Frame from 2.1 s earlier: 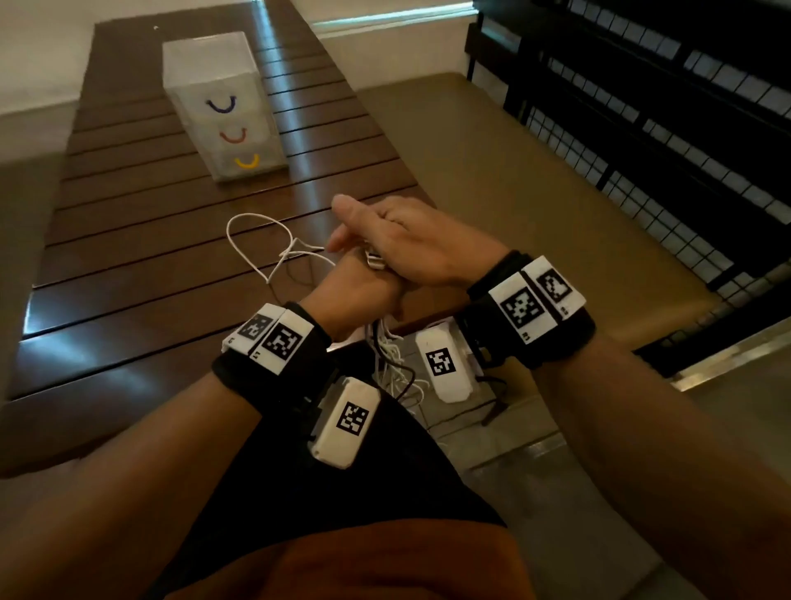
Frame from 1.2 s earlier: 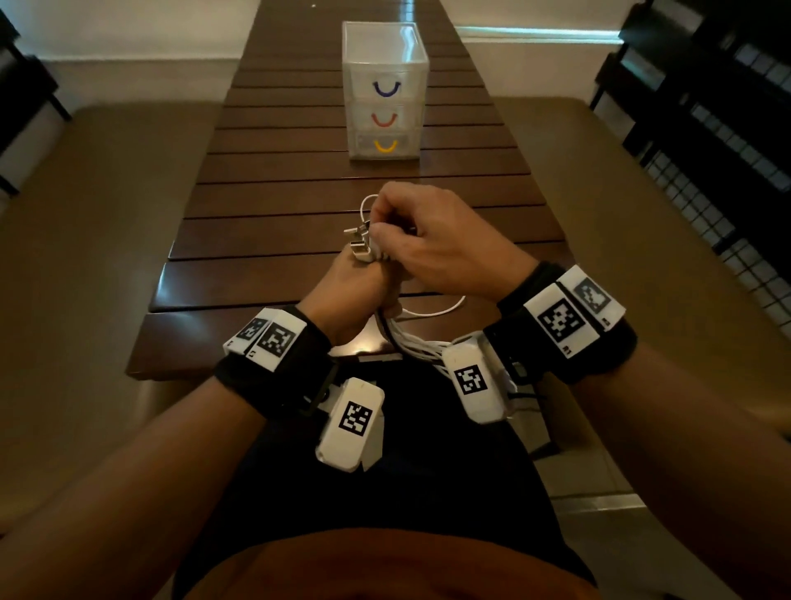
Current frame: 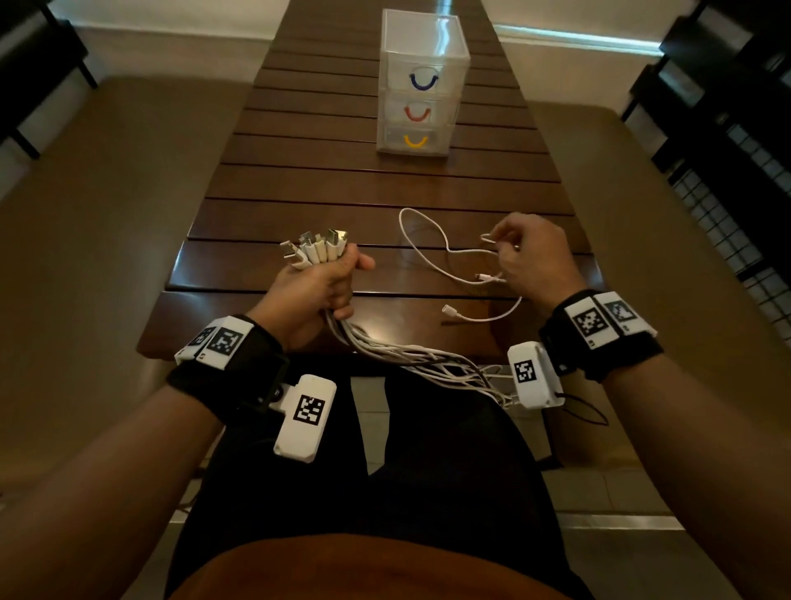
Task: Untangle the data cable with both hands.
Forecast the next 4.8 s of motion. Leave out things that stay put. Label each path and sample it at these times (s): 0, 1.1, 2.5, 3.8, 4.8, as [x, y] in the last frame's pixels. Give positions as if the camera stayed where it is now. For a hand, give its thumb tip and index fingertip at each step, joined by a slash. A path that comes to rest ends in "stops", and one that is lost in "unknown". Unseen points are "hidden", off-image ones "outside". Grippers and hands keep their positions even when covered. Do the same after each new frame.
bundle of data cables: [352, 329] [391, 311] [460, 311] [570, 336] [608, 326]
single white data cable: [447, 262] [446, 227] [588, 342] hidden hidden
left hand: [354, 248]/[371, 267] [410, 230]/[411, 238] [477, 217]/[519, 235] [622, 251]/[641, 311] [599, 340]/[579, 314]
right hand: [501, 244]/[485, 243] [394, 256]/[401, 261] [645, 344]/[658, 359] [518, 376]/[522, 367] [600, 358]/[590, 346]

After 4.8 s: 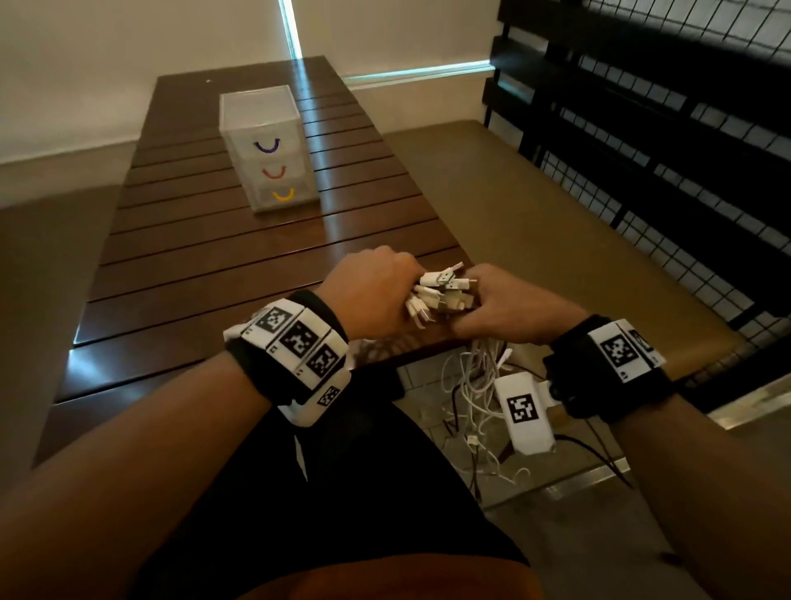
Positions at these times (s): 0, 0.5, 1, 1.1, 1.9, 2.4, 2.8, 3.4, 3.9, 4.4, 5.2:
bundle of data cables: [442, 303] [358, 274] [357, 275] [374, 284] [362, 226] [369, 238] [353, 227] [390, 237] [355, 218] [349, 234] [325, 223]
left hand: [442, 317]/[421, 301] [346, 292]/[325, 268] [406, 317]/[410, 282] [412, 316]/[410, 286] [353, 165]/[360, 163] [362, 160]/[371, 170] [327, 137]/[340, 156] [372, 161]/[381, 172] [296, 124]/[323, 154] [279, 155]/[302, 189] [265, 142]/[289, 172]
right hand: [443, 331]/[432, 324] [412, 323]/[428, 341] [384, 316]/[371, 313] [378, 313]/[373, 315] [433, 365]/[450, 378] [458, 364]/[452, 361] [472, 376]/[468, 374] [447, 347]/[448, 342] [427, 352]/[432, 356] [494, 364]/[490, 373] [401, 354]/[398, 353]

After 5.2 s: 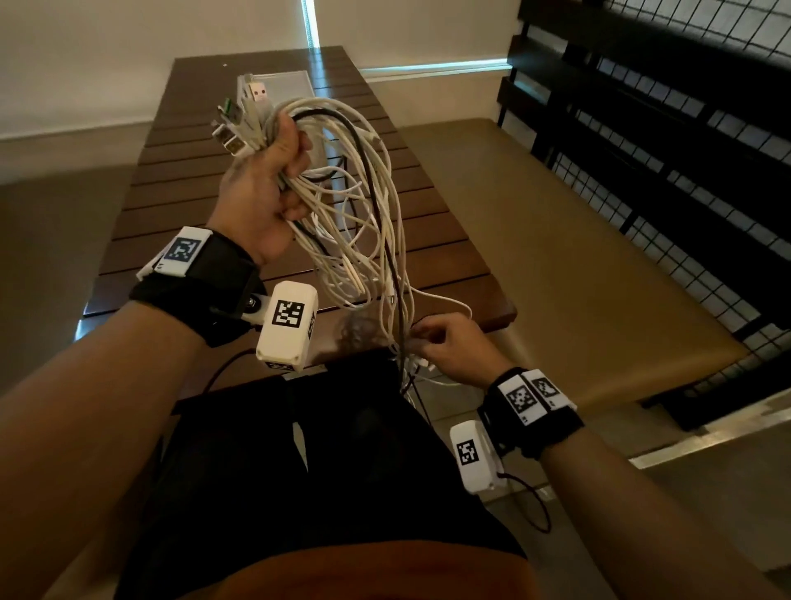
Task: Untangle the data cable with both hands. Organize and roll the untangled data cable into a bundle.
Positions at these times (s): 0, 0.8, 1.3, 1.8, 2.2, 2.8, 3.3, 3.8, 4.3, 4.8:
bundle of data cables: [340, 204] [308, 197] [312, 196] [303, 200] [300, 194] [341, 215] [306, 189] [330, 174] [302, 180] [312, 187]
left hand: [287, 118]/[309, 149] [235, 116]/[257, 147] [225, 114]/[247, 141] [227, 116]/[253, 140] [215, 111]/[241, 133] [294, 130]/[314, 156] [201, 110]/[235, 132] [258, 100]/[271, 127] [218, 84]/[247, 106] [243, 86]/[265, 108]
right hand: [407, 341]/[404, 340] [398, 261]/[400, 276] [440, 219]/[462, 174] [419, 293]/[400, 284] [459, 336]/[446, 335] [459, 329]/[455, 312] [468, 287]/[479, 314] [467, 81]/[466, 108] [417, 341]/[418, 337] [533, 434]/[542, 414]

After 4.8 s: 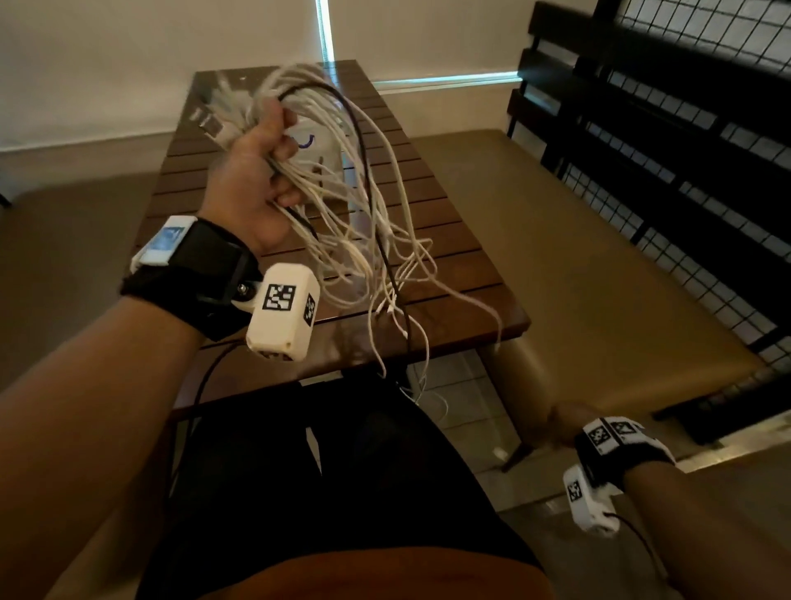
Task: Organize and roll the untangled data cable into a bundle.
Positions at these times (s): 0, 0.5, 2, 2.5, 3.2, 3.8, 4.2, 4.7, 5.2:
bundle of data cables: [334, 198] [489, 347] [477, 332] [363, 263] [263, 327] [324, 305] [318, 305] [328, 306] [259, 328]
left hand: [271, 103]/[292, 124] [515, 358]/[501, 330] [504, 245]/[484, 276] [374, 241]/[355, 238] [262, 278]/[265, 293] [257, 289]/[293, 282] unknown
right hand: [546, 444]/[555, 424] [555, 317]/[539, 323] [512, 341]/[495, 304] [369, 271]/[375, 289] [248, 263]/[256, 268] [222, 288]/[223, 282] [209, 294]/[206, 289] [229, 280]/[222, 288] [229, 278]/[212, 264]

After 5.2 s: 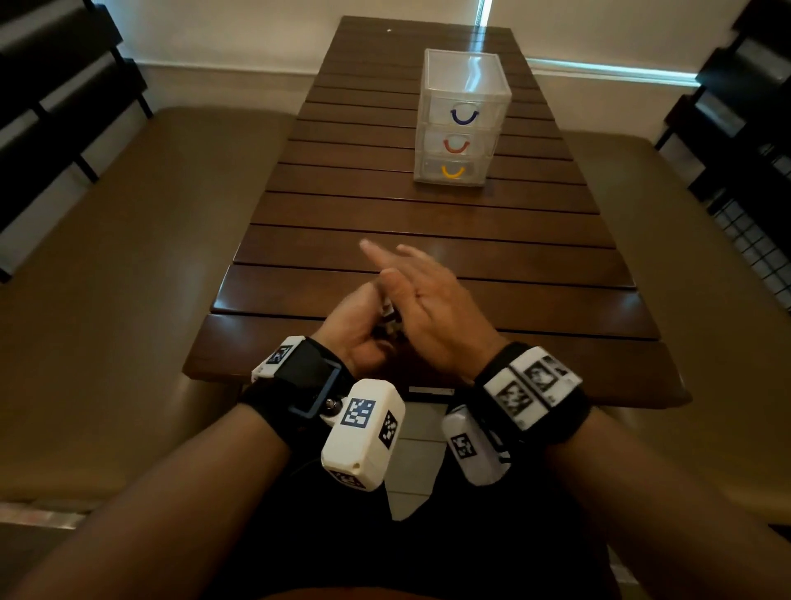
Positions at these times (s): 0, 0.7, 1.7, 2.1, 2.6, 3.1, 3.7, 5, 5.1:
bundle of data cables: [389, 322] [418, 282] [460, 299] [452, 304] [450, 351] [455, 305] [361, 274] [382, 267] [387, 266]
left hand: [413, 268]/[434, 277] [421, 313]/[399, 330] [471, 334]/[471, 333] [464, 342]/[458, 346] [473, 346]/[491, 333] [480, 329]/[468, 335] [368, 218]/[366, 247] [420, 301]/[416, 305] [424, 305]/[424, 300]
right hand: [387, 267]/[366, 244] [430, 264]/[439, 298] [439, 189]/[447, 238] [447, 191]/[435, 242] [449, 189]/[450, 260] [467, 195]/[438, 256] [411, 323]/[425, 325] [378, 276]/[421, 279] [370, 276]/[408, 273]

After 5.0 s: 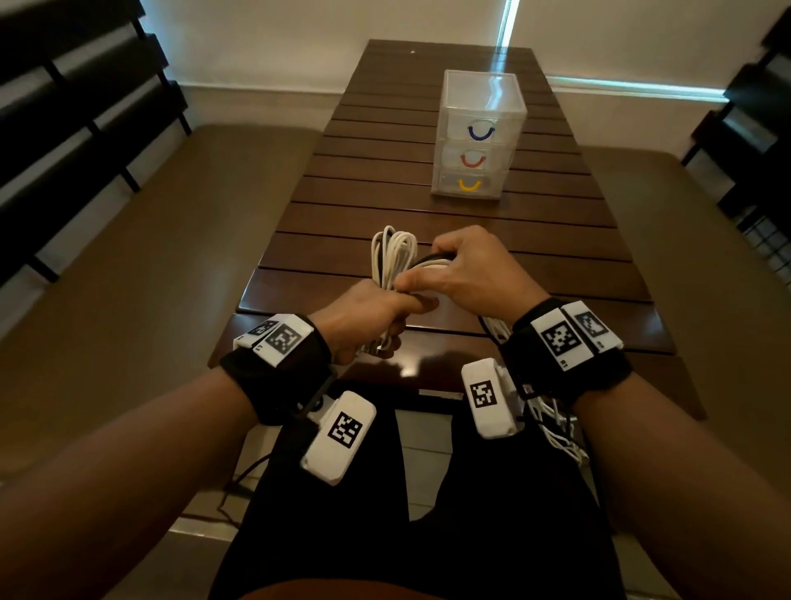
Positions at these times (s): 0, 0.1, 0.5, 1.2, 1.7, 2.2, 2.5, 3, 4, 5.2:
bundle of data cables: [395, 272] [400, 270] [439, 282] [428, 311] [416, 318] [415, 298] [364, 293] [354, 287] [363, 303] [396, 308]
left hand: [431, 305]/[427, 309] [435, 309]/[435, 304] [477, 336]/[480, 328] [463, 368]/[464, 354] [453, 325]/[467, 332] [456, 303]/[449, 323] [392, 253]/[386, 287] [359, 239]/[360, 269] [391, 272]/[376, 299] [432, 327]/[440, 322]
right hand: [391, 280]/[433, 284] [383, 279]/[419, 278] [400, 242]/[424, 219] [391, 214]/[420, 260] [375, 190]/[410, 233] [393, 187]/[377, 201] [392, 359]/[381, 306] [393, 366]/[400, 371] [406, 318]/[393, 319] [396, 304]/[423, 258]

